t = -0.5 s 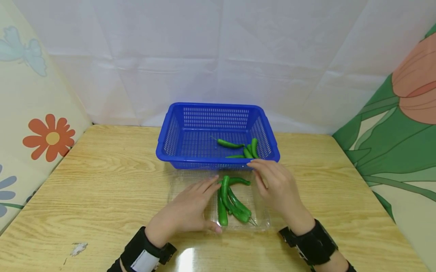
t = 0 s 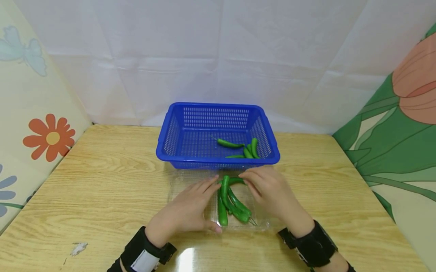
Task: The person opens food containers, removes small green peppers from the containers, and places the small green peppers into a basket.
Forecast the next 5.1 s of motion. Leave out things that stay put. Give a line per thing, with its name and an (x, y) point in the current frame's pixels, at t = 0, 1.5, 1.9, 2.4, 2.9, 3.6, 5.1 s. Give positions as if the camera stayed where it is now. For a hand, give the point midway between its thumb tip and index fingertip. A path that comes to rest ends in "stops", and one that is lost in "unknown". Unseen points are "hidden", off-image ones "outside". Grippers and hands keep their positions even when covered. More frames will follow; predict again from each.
pair of small green peppers: (238, 209) (235, 206) (237, 205) (237, 206) (237, 206) (236, 203) (235, 190)
right hand: (251, 179) (240, 202) (242, 205) (242, 208) (243, 208) (243, 205) (242, 186)

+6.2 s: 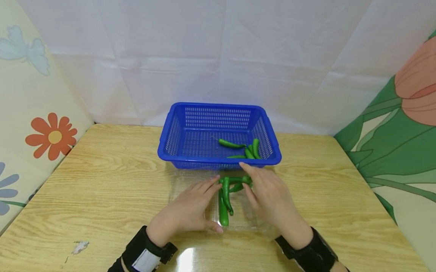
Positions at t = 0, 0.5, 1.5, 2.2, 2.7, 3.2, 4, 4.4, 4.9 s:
pair of small green peppers: (238, 184) (241, 181) (245, 171) (257, 159) (257, 156) (258, 155) (253, 156) (252, 153) (249, 156)
right hand: (252, 174) (253, 173) (262, 175) (271, 172) (274, 169) (273, 166) (271, 164) (269, 163) (267, 164)

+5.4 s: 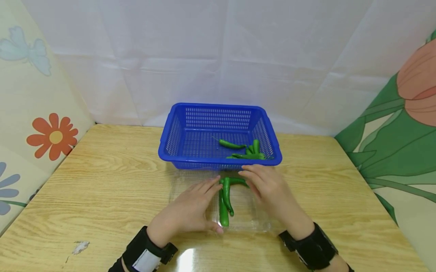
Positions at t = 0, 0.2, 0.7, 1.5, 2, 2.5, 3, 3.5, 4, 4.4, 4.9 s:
slender curved green pepper: (227, 196) (227, 196) (227, 196) (227, 196) (226, 197) (227, 198) (230, 202) (234, 206) stops
right hand: (252, 177) (249, 183) (246, 191) (238, 199) (235, 204) (235, 205) (237, 203) (242, 205) (245, 207) stops

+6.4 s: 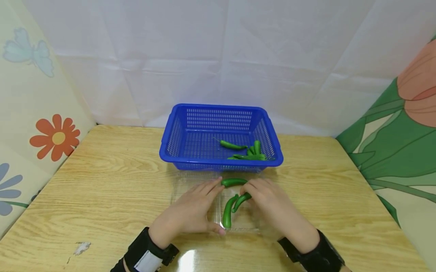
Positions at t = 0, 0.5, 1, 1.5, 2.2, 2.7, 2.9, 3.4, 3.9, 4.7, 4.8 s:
slender curved green pepper: (245, 197) (248, 186) (250, 178) (253, 170) (257, 156) (259, 152) (260, 151) (258, 153) (256, 157) stops
right hand: (255, 198) (259, 188) (260, 180) (262, 171) (268, 156) (273, 152) (275, 152) (271, 154) (268, 158) stops

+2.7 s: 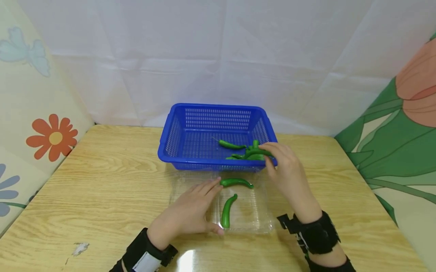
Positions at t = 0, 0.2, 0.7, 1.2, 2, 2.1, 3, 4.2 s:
right hand: (272, 152) (273, 152) (269, 154) (267, 158) (269, 158) (269, 158) (258, 173) (250, 184)

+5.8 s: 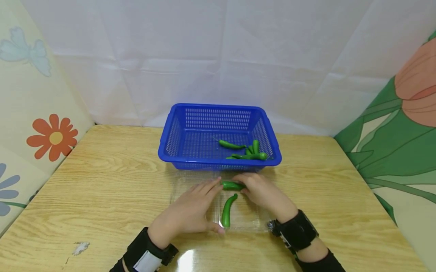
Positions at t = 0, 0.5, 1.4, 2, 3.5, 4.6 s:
short thick green pepper: (236, 186) (236, 184) (238, 184) (237, 185) (246, 168) (259, 153)
right hand: (246, 187) (246, 185) (249, 186) (248, 186) (259, 167) (274, 154)

